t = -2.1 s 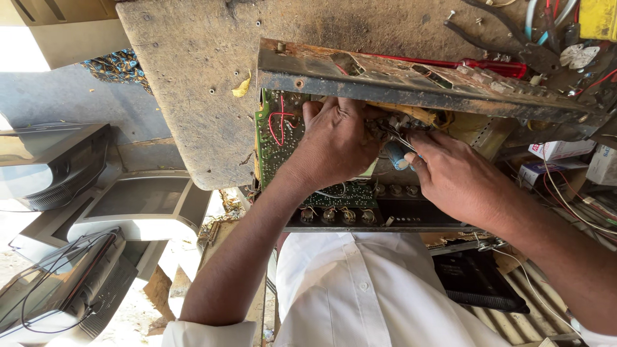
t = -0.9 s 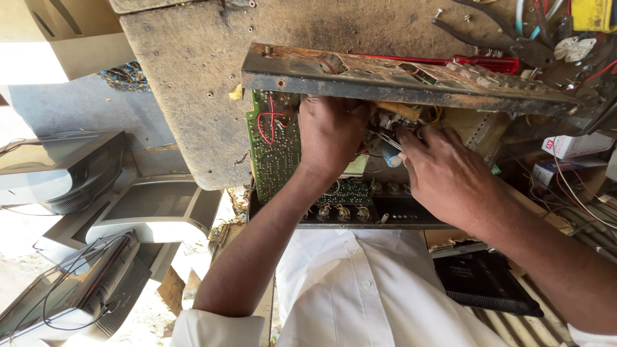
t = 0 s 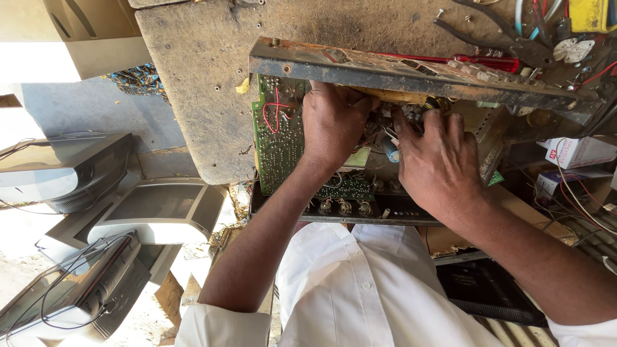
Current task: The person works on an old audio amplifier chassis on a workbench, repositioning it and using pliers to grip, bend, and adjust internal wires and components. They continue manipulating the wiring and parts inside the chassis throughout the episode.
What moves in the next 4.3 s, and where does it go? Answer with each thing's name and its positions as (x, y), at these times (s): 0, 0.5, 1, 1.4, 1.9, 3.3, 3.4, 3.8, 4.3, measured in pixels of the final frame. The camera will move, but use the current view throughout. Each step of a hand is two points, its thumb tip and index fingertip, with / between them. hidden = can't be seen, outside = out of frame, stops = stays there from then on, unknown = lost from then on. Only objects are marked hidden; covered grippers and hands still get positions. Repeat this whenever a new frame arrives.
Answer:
pliers with blue and orange handles: (393, 137) (394, 135) (398, 131) (402, 126) (435, 145) (402, 143) (398, 142) (396, 140) (393, 137)
right hand: (407, 149)/(401, 113) (402, 143)/(400, 113) (379, 144)/(408, 129) (378, 145)/(410, 133) (424, 159)/(416, 158) (408, 152)/(417, 114) (405, 152)/(416, 116) (401, 150)/(413, 118) (400, 149)/(408, 117)

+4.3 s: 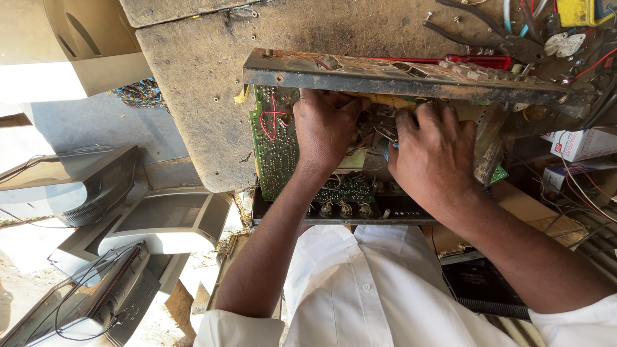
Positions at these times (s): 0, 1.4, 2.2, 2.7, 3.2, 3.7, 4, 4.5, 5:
pliers with blue and orange handles: (390, 139) (426, 167) (424, 177) (424, 174) (454, 161) (400, 115) (366, 124) (361, 135) (372, 114)
small transformer block: (349, 160) (338, 140) (334, 146) (334, 151) (334, 158) (333, 161) (332, 151) (327, 144) (328, 151)
left hand: (365, 96)/(334, 89) (368, 153)/(360, 137) (358, 163)/(356, 142) (352, 170)/(354, 137) (353, 171)/(351, 128) (341, 174)/(343, 129) (338, 158)/(332, 111) (337, 139)/(327, 91) (323, 121)/(329, 111)
right hand: (398, 150)/(405, 119) (418, 166)/(429, 147) (420, 176)/(428, 150) (422, 171)/(428, 147) (442, 160)/(448, 131) (392, 149)/(395, 131) (374, 137)/(376, 124) (365, 136)/(365, 130) (366, 124)/(368, 113)

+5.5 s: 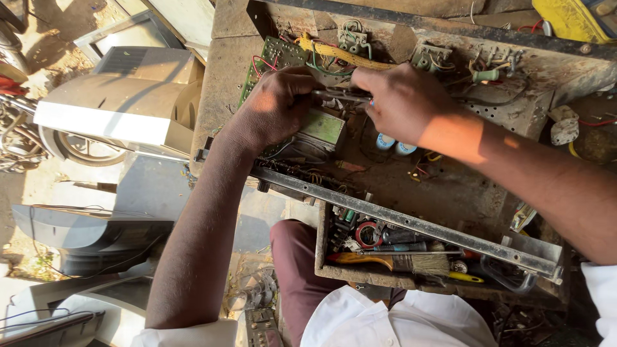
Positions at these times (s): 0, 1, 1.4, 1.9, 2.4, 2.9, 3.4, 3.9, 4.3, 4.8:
pliers with blue and orange handles: (351, 95) (373, 88) (375, 92) (372, 98) (379, 100) (377, 108) (380, 102) (429, 95) (469, 130) (401, 127)
left hand: (314, 102)/(318, 95) (340, 159)/(337, 92) (340, 162)/(334, 94) (338, 162)/(337, 94) (338, 162)/(337, 99) (333, 160)/(339, 95) (331, 160)/(338, 97) (348, 140)/(348, 111) (365, 103)/(367, 92) (358, 98)/(350, 93)
right hand: (370, 102)/(367, 96) (404, 76)/(394, 55) (408, 81)/(395, 62) (415, 82)/(397, 67) (412, 99)/(412, 79) (434, 110)/(424, 87) (412, 87)/(426, 79) (479, 100)/(460, 55) (454, 148)/(462, 124) (408, 146)/(429, 135)

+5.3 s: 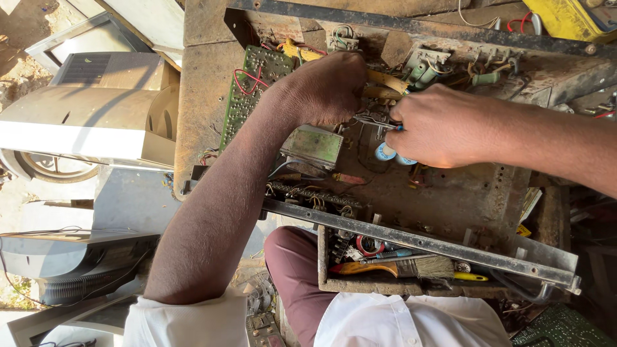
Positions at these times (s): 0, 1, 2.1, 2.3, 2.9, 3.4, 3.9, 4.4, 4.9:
pliers with blue and orange handles: (386, 124) (385, 122) (430, 123) (429, 100) (320, 159) (397, 123) (384, 120) stops
right hand: (418, 146)/(412, 131) (401, 142)/(407, 137) (451, 136)/(445, 120) (452, 131)/(457, 106) (317, 170)/(301, 128) (402, 140)/(422, 126) (392, 139)/(411, 132) (393, 140)/(411, 132) (388, 142)/(397, 130)

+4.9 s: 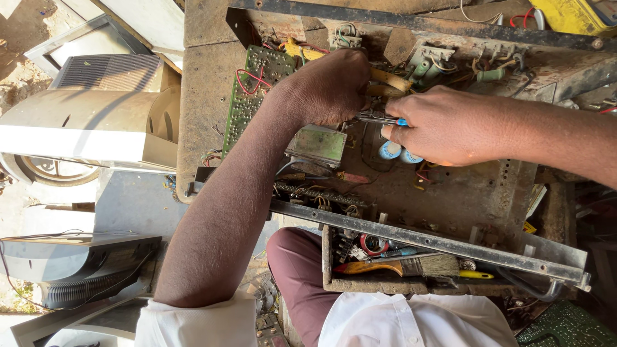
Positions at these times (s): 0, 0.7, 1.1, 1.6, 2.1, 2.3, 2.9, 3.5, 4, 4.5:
pliers with blue and orange handles: (388, 120) (466, 118) (601, 185) (587, 221) (556, 204) (542, 197) (502, 175) (261, 169) (339, 117) (380, 101)
small transformer block: (316, 147) (316, 147) (316, 147) (328, 140) (311, 137) (308, 134) (296, 127) (296, 130) stops
left hand: (358, 99)/(351, 94) (385, 101)/(359, 102) (382, 87)/(331, 61) (353, 158)/(306, 73) (312, 161)/(290, 57) (310, 162)/(283, 55) (313, 151)/(257, 37) (304, 126)/(245, 32) (316, 143)/(238, 31) (318, 143)/(236, 29)
right hand: (393, 141)/(402, 128) (477, 146)/(484, 137) (572, 223)/(571, 209) (568, 236)/(558, 225) (554, 243)/(543, 236) (545, 233)/(541, 225) (512, 176)/(531, 165) (274, 186)/(277, 162) (372, 104)/(332, 85) (408, 96)/(385, 81)

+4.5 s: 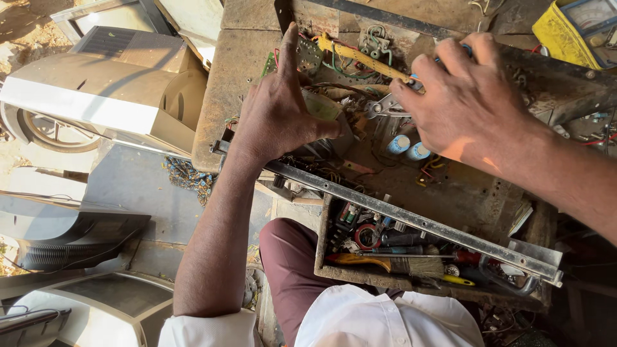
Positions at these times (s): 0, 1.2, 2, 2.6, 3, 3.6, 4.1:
pliers with blue and orange handles: (395, 102) (384, 107) (465, 142) (508, 117) (371, 101) outside (421, 251)
small transformer block: (322, 114) (322, 112) (319, 113) (330, 117) (334, 130) stops
left hand: (334, 131)/(282, 15) (332, 132)/(282, 19) (331, 130)/(285, 11) (339, 131)/(310, 12) (335, 109)/(306, 32) (340, 169)/(302, 128) (350, 193)/(305, 147)
right hand: (422, 100)/(403, 85) (412, 103)/(414, 96) (448, 149)/(467, 148) (490, 124)/(490, 112) (370, 121)/(369, 88) outside/(463, 335) (436, 305)/(438, 277)

